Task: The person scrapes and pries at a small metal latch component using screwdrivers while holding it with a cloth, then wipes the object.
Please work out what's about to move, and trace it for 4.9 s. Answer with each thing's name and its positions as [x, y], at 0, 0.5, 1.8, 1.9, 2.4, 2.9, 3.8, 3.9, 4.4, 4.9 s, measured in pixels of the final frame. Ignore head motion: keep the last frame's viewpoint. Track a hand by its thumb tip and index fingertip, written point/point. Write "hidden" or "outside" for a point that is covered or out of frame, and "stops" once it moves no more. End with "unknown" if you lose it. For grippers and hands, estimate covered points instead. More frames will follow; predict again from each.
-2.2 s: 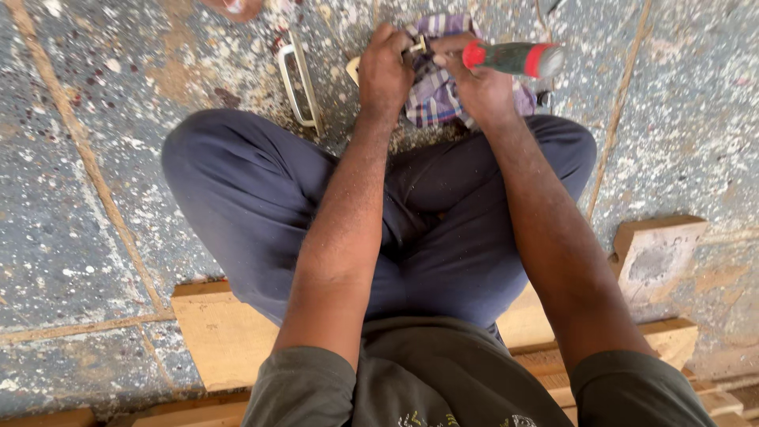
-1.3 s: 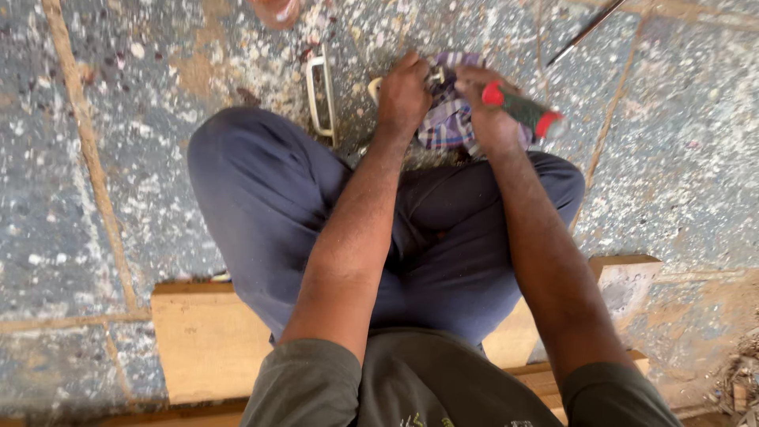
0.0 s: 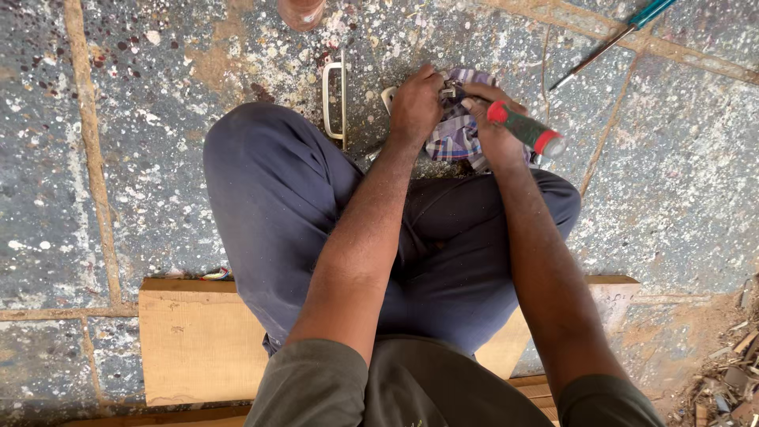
chisel with green and red handle: [499, 111] [510, 115] [502, 123] [506, 119] [526, 88] [511, 86] [520, 84] [512, 88] [532, 89] [523, 117]
left hand: [433, 94]/[440, 86] [433, 93]/[441, 86] [449, 99]/[443, 83] [444, 98]/[440, 85] [440, 96]/[441, 85] [435, 97]/[440, 91] [433, 97]/[442, 88] [436, 98]/[442, 91] stops
right hand: [465, 103]/[470, 90] [473, 98]/[486, 90] [467, 107]/[467, 98] [470, 105]/[472, 96] [471, 86]/[476, 82] [467, 87]/[471, 84] [474, 85]/[475, 85] [469, 87]/[472, 87] [483, 84]/[485, 84] [476, 101]/[481, 89]

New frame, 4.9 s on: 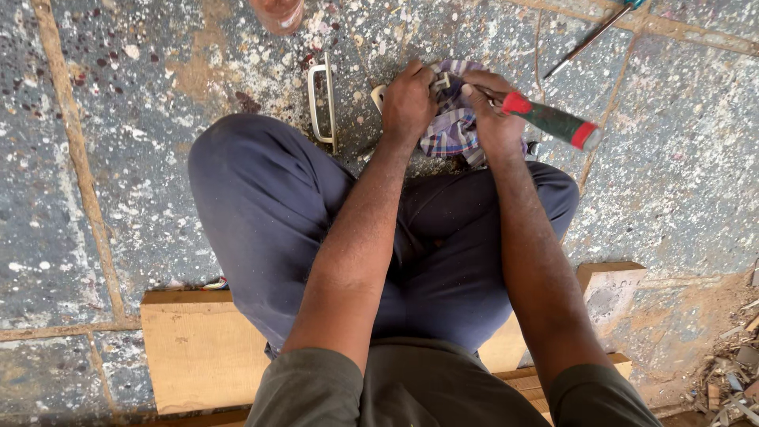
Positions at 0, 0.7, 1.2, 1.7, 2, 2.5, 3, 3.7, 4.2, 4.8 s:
chisel with green and red handle: [515, 103] [471, 149] [479, 169] [467, 172] [465, 174] [462, 169] [459, 165] [456, 170] [463, 176] [462, 163]
small metal latch piece: [441, 81] [443, 86] [438, 86] [439, 89] [438, 89] [439, 93] [438, 90] [435, 91] [433, 89] [424, 86]
purple plaid cloth: [453, 119] [459, 112] [453, 117] [458, 114] [462, 114] [463, 113] [466, 111] [462, 114] [457, 109] [470, 108]
left hand: [429, 89]/[432, 77] [438, 95]/[434, 84] [431, 91]/[430, 89] [427, 99]/[429, 88] [424, 97]/[430, 89] [429, 103]/[431, 93] [423, 96]/[429, 91] [424, 93]/[431, 89] [422, 92]/[422, 91] [432, 95]/[419, 87]
right hand: [466, 89]/[470, 76] [489, 119]/[502, 79] [469, 119]/[475, 84] [450, 128]/[458, 98] [453, 127]/[457, 99] [453, 118]/[457, 96] [452, 114]/[455, 90] [448, 118]/[457, 89] [450, 126]/[455, 101] [456, 113]/[466, 85]

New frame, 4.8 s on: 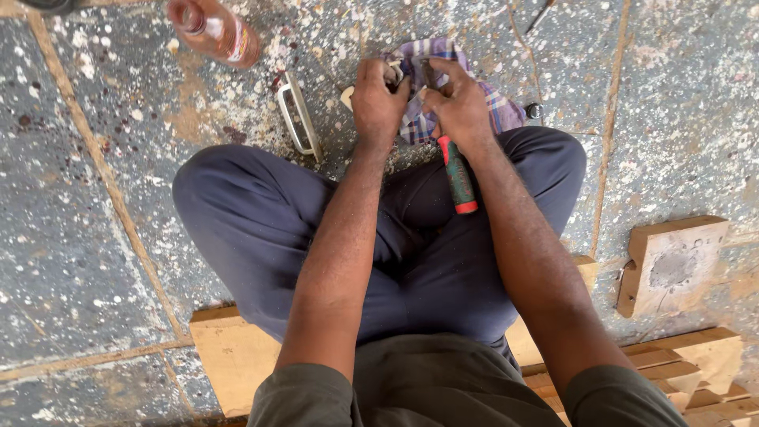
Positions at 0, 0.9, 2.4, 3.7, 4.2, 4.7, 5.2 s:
chisel with green and red handle: [445, 145] [442, 155] [427, 164] [432, 157] stops
left hand: [406, 80]/[389, 76] [394, 90]/[386, 86] stops
right hand: [425, 94]/[433, 62] [416, 110]/[417, 84] [404, 109]/[404, 84] [406, 97]/[404, 77] [411, 101]/[413, 80] [408, 97]/[408, 75] [410, 103]/[409, 81]

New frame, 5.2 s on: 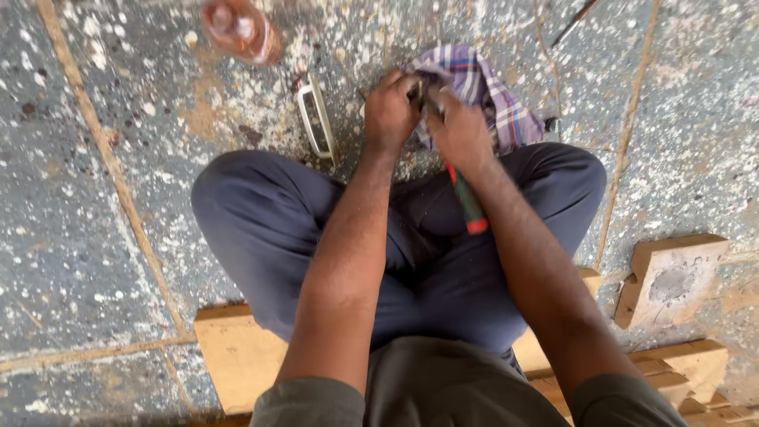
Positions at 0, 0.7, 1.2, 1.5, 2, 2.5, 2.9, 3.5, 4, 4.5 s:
chisel with green and red handle: [452, 171] [483, 159] [511, 136] [529, 100] [465, 76] [513, 55] [571, 18] [570, 11] [537, 34] [531, 45]
small metal latch piece: [416, 91] [429, 76] [422, 52] [404, 23] outside outside outside [403, 17] [394, 20] [394, 24]
purple plaid cloth: [474, 91] [467, 100] [496, 96] [501, 87] [449, 48] stops
left hand: [418, 97]/[419, 81] [437, 85]/[424, 60] [421, 67]/[420, 41] [396, 28]/[394, 16] outside outside outside outside/[404, 9] outside/[383, 19] outside/[383, 23]
right hand: [433, 114]/[433, 92] [497, 93]/[485, 76] [541, 76]/[534, 50] [567, 44]/[576, 2] [487, 31]/outside [489, 10]/outside [497, 8]/outside [476, 9]/outside [438, 24]/[455, 13] [435, 25]/[452, 16]

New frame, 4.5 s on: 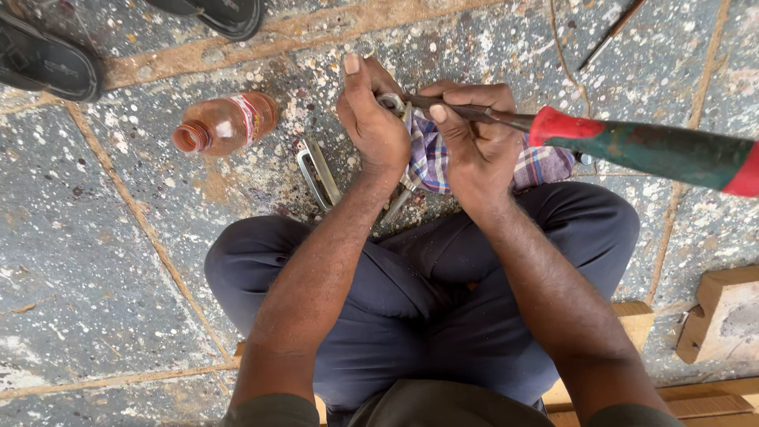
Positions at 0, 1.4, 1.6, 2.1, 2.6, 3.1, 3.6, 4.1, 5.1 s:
chisel with green and red handle: [549, 127] [562, 139] [570, 122] [548, 147] [569, 150] [525, 178] [555, 140] [593, 144] [572, 165]
small metal latch piece: [395, 104] [409, 96] [414, 104] [407, 101] [406, 100] [406, 98] [432, 89] [457, 65] [446, 61]
left hand: [347, 69]/[385, 100] [388, 47]/[404, 83] [407, 50]/[397, 96] [376, 51]/[396, 86] [359, 54]/[395, 92] [364, 47]/[390, 91] [430, 54]/[429, 79] [450, 83]/[449, 59] [449, 79]/[446, 45]
right hand: [436, 109]/[454, 101] [451, 115]/[469, 105] [456, 107]/[474, 96] [442, 116]/[457, 108] [463, 116]/[474, 106] [438, 126]/[445, 125] [461, 108]/[467, 103] [512, 90]/[518, 80] [494, 103]/[498, 92]

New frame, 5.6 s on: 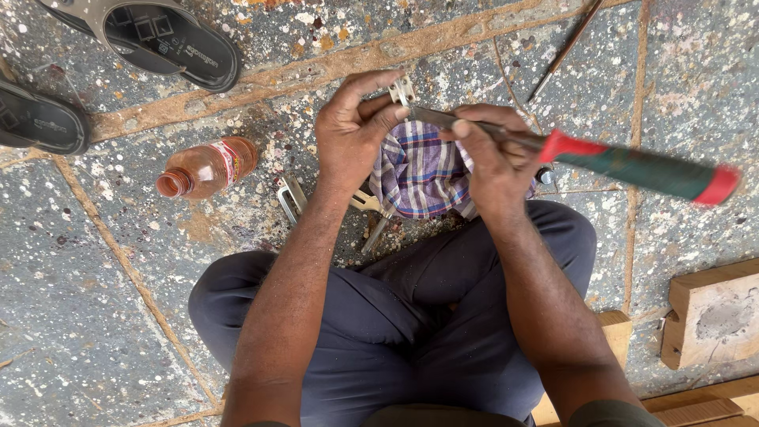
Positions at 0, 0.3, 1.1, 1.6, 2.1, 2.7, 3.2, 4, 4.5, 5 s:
chisel with green and red handle: [556, 146] [555, 165] [543, 162] [548, 160] [570, 144] [568, 118] [529, 77] [563, 36] [522, 130] [440, 189]
small metal latch piece: [402, 93] [408, 92] [410, 91] [415, 94] [413, 95] [419, 100] [372, 71] [393, 71] [393, 80] [380, 71]
left hand: [405, 106]/[398, 80] [409, 111]/[402, 81] [408, 117]/[404, 73] [416, 121]/[412, 75] [420, 110]/[409, 81] [423, 117]/[416, 89] [348, 64]/[359, 61] [371, 73]/[383, 71] [375, 80]/[386, 76] [363, 78]/[374, 70]
right hand: [466, 121]/[464, 116] [469, 122]/[471, 112] [459, 122]/[464, 110] [464, 121]/[465, 111] [480, 114]/[484, 105] [479, 100]/[477, 96] [519, 81]/[507, 80] [506, 64]/[500, 61] [446, 103]/[459, 91] [393, 137]/[391, 123]

